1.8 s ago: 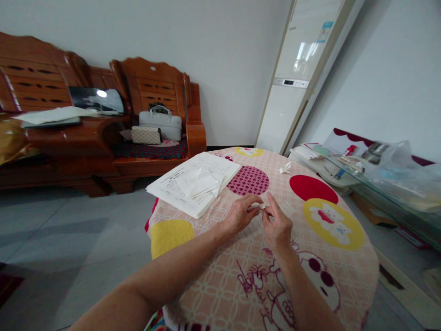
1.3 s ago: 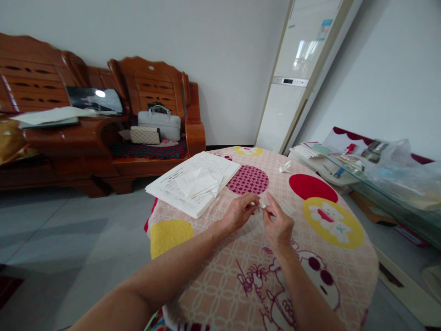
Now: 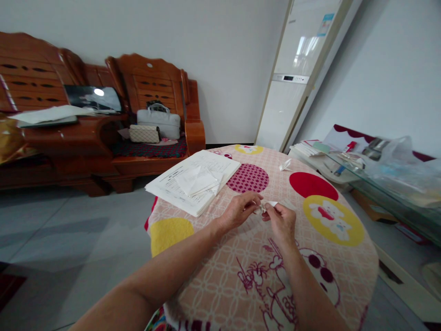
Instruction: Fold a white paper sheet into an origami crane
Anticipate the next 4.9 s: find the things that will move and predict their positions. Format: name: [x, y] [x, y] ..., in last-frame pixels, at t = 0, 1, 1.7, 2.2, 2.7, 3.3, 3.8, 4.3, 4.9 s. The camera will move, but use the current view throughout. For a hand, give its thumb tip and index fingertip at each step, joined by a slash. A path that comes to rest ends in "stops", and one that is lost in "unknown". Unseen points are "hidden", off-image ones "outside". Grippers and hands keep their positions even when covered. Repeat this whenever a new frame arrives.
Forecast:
left hand: [257, 207]/[258, 209] [263, 205]/[258, 209] [265, 205]/[260, 212] [263, 202]/[257, 213] [261, 201]/[253, 215] [261, 201]/[259, 209] [263, 196]/[258, 210] [259, 195]/[253, 205] [263, 199]/[260, 208]
right hand: [266, 204]/[263, 207] [268, 203]/[266, 210] [266, 202]/[268, 213] [267, 201]/[268, 213] [264, 203]/[267, 217] unknown

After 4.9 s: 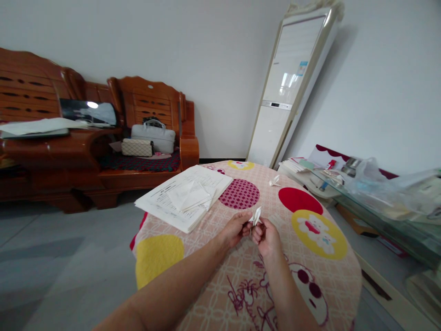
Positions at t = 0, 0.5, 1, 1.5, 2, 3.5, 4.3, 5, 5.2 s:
left hand: [253, 214]/[251, 223] [252, 213]/[250, 222] [251, 215]/[253, 217] [245, 219]/[248, 222] stops
right hand: [259, 215]/[260, 226] [258, 215]/[257, 223] [260, 216]/[258, 222] [256, 218]/[252, 219] [255, 224]/[251, 222] unknown

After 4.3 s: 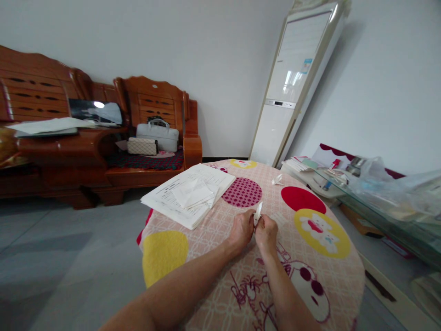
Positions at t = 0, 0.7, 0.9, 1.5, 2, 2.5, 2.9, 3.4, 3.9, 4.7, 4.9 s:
left hand: [252, 216]/[258, 216] [250, 216]/[254, 221] [250, 216]/[254, 221] [250, 219]/[253, 220] [251, 214]/[254, 207] [243, 200]/[251, 209] [253, 212]/[253, 210] [249, 208]/[249, 201] [252, 209]/[252, 205] [259, 214]/[255, 221] [259, 214]/[255, 220]
right hand: [261, 220]/[253, 222] [259, 219]/[253, 224] [259, 220]/[253, 224] [259, 219]/[254, 223] [264, 217]/[260, 216] [265, 216]/[259, 208] [263, 217]/[258, 205] [268, 220]/[270, 200] [260, 211]/[259, 221] [261, 214]/[263, 224] [260, 215]/[263, 223]

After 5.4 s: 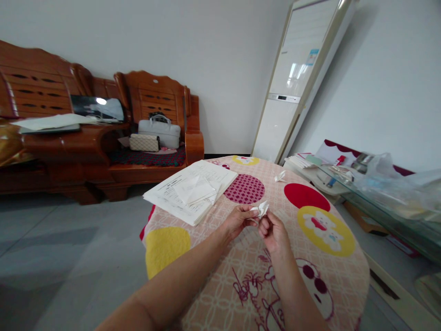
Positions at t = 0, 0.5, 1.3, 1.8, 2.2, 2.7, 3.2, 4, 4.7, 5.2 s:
right hand: [266, 210]/[267, 221] [267, 211]/[266, 216] [261, 215]/[259, 223] [256, 214]/[253, 217] [270, 209]/[267, 210] [266, 212]/[266, 212] [269, 211]/[264, 213] [266, 214]/[263, 213] [274, 208]/[268, 210] [269, 211]/[268, 208]

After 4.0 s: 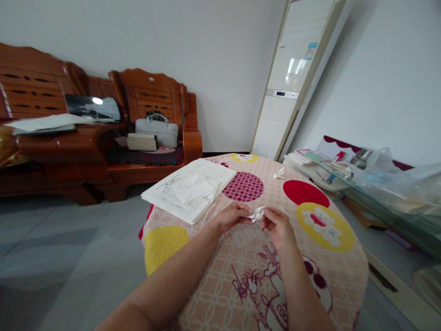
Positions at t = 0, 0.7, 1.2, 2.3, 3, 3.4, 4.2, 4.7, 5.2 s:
white folded paper crane: [257, 214] [258, 210] [259, 206] [261, 207] [263, 205] [263, 205] [257, 210] stops
left hand: [255, 215]/[253, 216] [255, 211]/[253, 214] [258, 210]/[257, 214] [259, 209]/[253, 218] [258, 206]/[256, 215] [257, 204]/[256, 215] [252, 215]/[255, 215] [253, 217]/[253, 220] [258, 217]/[258, 218]
right hand: [264, 211]/[261, 211] [272, 205]/[266, 207] [267, 208]/[266, 205] [266, 212]/[260, 217] [265, 210]/[259, 216] [263, 211]/[259, 219] [264, 213]/[259, 213] [260, 214]/[257, 217] [261, 214]/[254, 217]

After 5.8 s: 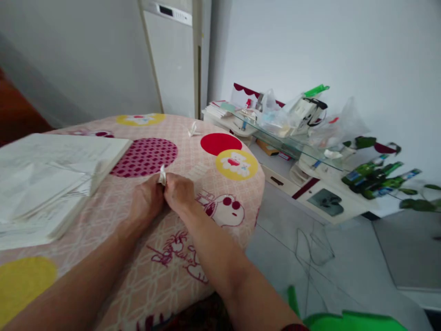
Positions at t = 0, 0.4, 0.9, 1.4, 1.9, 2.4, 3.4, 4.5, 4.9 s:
white folded paper crane: [163, 176] [165, 176] [165, 176] [167, 178] [154, 162] [161, 164] [152, 160] [172, 149] [187, 137]
left hand: [160, 185]/[165, 184] [171, 181]/[162, 186] [170, 187]/[165, 186] [164, 187]/[171, 183] [151, 167]/[160, 166] [160, 169]/[166, 170] [147, 167]/[156, 160] [157, 169]/[150, 156] [158, 174]/[157, 162]
right hand: [169, 181]/[167, 181] [171, 184]/[175, 182] [169, 185]/[171, 184] [170, 183]/[167, 184] [154, 162]/[154, 165] [164, 162]/[162, 166] [166, 165]/[165, 157] [178, 150]/[177, 154] [192, 139]/[192, 141]

